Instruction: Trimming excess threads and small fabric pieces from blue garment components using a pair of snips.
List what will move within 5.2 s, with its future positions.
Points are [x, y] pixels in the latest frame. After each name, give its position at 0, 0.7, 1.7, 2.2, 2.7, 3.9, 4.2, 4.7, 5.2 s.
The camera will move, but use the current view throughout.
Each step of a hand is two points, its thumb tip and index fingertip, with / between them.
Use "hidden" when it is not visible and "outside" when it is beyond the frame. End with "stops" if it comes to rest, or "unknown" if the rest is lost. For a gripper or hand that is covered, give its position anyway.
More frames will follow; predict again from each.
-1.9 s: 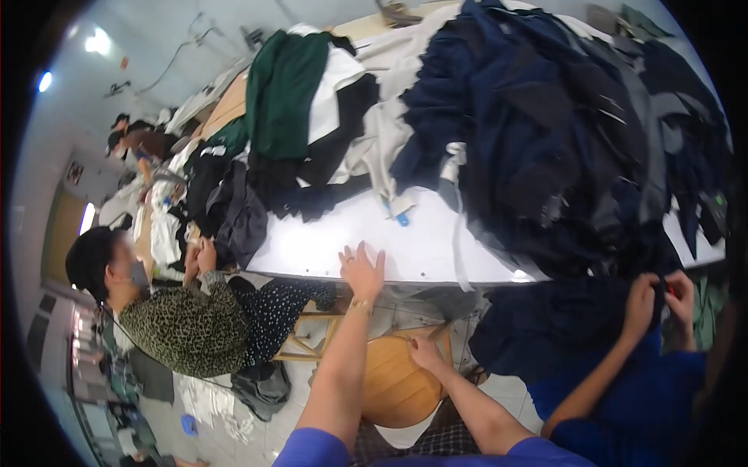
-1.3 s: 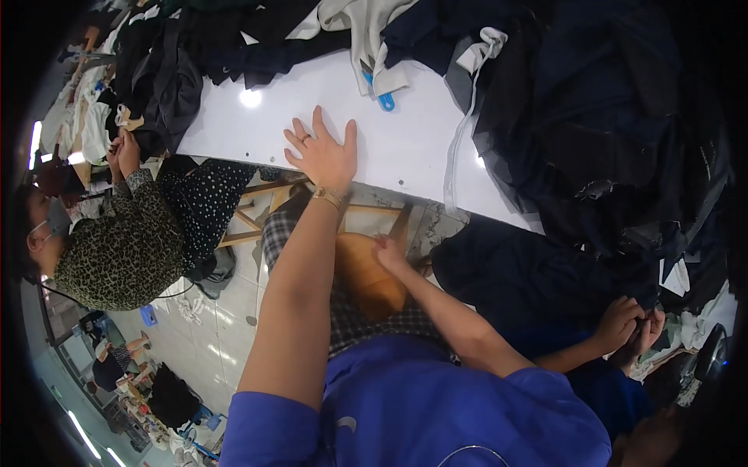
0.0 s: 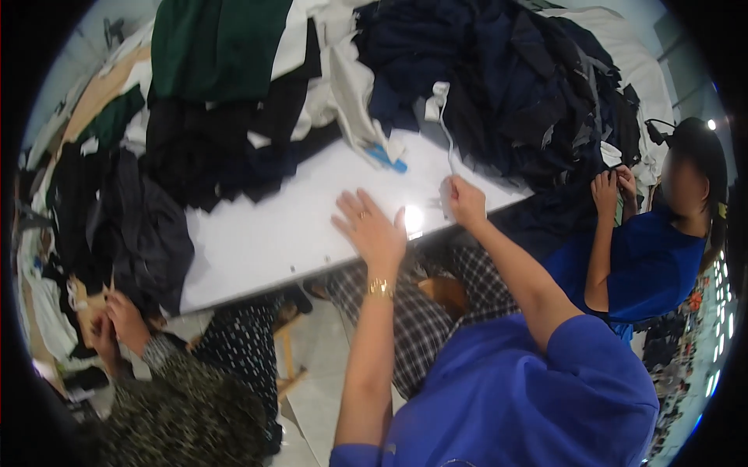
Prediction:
red-handled thread snips: [451, 190] [449, 182] [524, 61] [539, 20] [502, 48] [390, 190] [383, 157] [493, 225] [502, 211]
navy blue garment piece: hidden hidden hidden [489, 36] [577, 30] [386, 268] [403, 258] [419, 239] [441, 222]
left hand: [399, 208]/[355, 191] [380, 224]/[339, 204] [380, 226]/[340, 206] unknown
right hand: [448, 190]/[446, 183] [447, 185]/[443, 174] [526, 65]/[524, 54] [534, 11]/[527, 13] [507, 51]/[514, 0] [401, 189]/[385, 180] [389, 157]/[378, 151] [485, 221]/[478, 213] [509, 195]/[504, 181]

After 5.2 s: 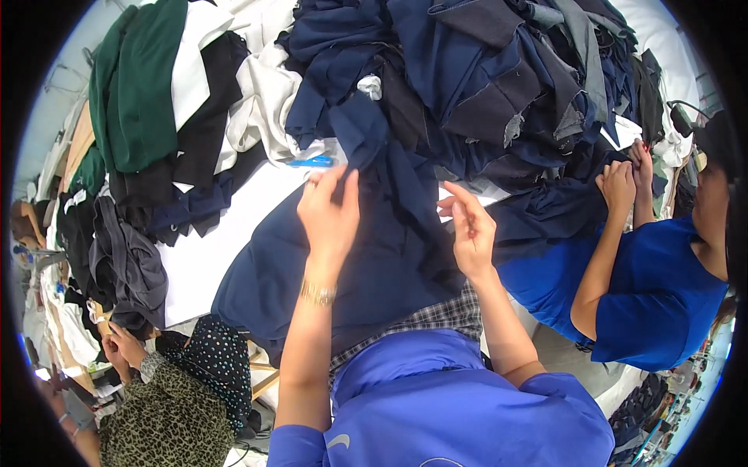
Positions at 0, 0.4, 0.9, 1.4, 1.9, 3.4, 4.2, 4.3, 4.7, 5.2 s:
red-handled thread snips: [451, 219] [455, 206] [412, 234] [398, 216] [391, 168] [364, 220] [362, 223] stops
navy blue garment piece: [356, 245] [343, 264] [342, 259] [337, 267] stops
left hand: [351, 179]/[340, 173] [334, 277]/[318, 274] [320, 227]/[319, 220] [325, 224]/[337, 221] [319, 215]/[324, 222] [328, 226]/[344, 221] unknown
right hand: [453, 204]/[446, 185] [434, 194]/[427, 185] [399, 244]/[402, 235] [358, 241]/[343, 185] [364, 191]/[361, 201] [366, 226]/[352, 209] [364, 230]/[349, 211] [364, 230]/[349, 211] [363, 229]/[348, 208] [364, 229]/[347, 200]

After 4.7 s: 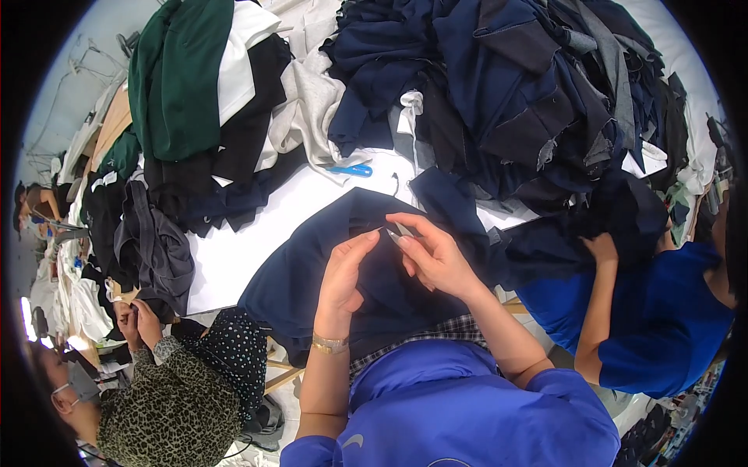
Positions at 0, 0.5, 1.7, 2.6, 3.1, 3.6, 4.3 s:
red-handled thread snips: [402, 233] [399, 237] [398, 238] [404, 250] [408, 250] [411, 248] hidden

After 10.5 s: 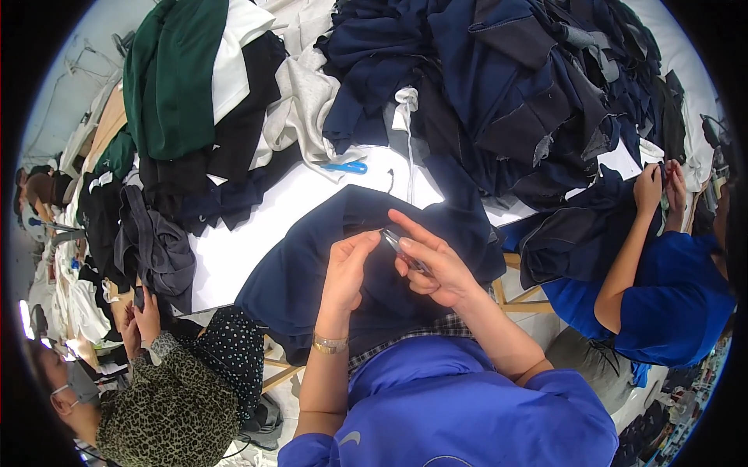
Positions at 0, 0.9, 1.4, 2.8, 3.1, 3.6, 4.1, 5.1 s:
red-handled thread snips: [400, 248] [401, 246] hidden [428, 225] [423, 238] [426, 244] [417, 238] [482, 204]
left hand: [373, 235]/[389, 236] [376, 236]/[389, 230] [378, 237]/[388, 230] [379, 238]/[387, 234] [370, 220]/[394, 233] [381, 226]/[392, 229] [393, 241]/[399, 234] [369, 218]/[370, 217]

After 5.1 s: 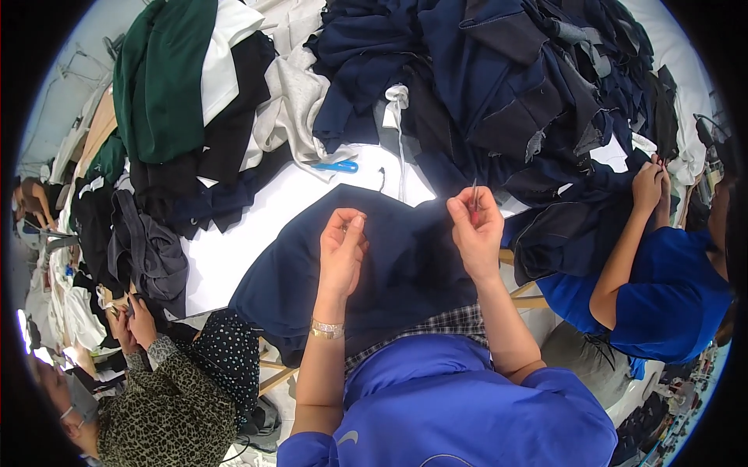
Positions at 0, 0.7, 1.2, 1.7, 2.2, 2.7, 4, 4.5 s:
red-handled thread snips: [475, 201] [450, 217] [423, 220] [418, 211] [420, 203] [423, 206] [398, 230] [402, 229]
left hand: [361, 217]/[362, 216] [377, 226]/[378, 221] [382, 227]/[384, 219] [388, 226]/[389, 227] [372, 216]/[365, 208] [385, 224]/[388, 222] [377, 223]/[382, 211] [382, 224]/[384, 212]
right hand: [450, 202]/[458, 204] [422, 226]/[427, 185] [401, 235]/[402, 225] [403, 228]/[402, 225] [404, 217]/[403, 217] [404, 217]/[404, 216] [415, 212]/[385, 203] [406, 216]/[388, 197]

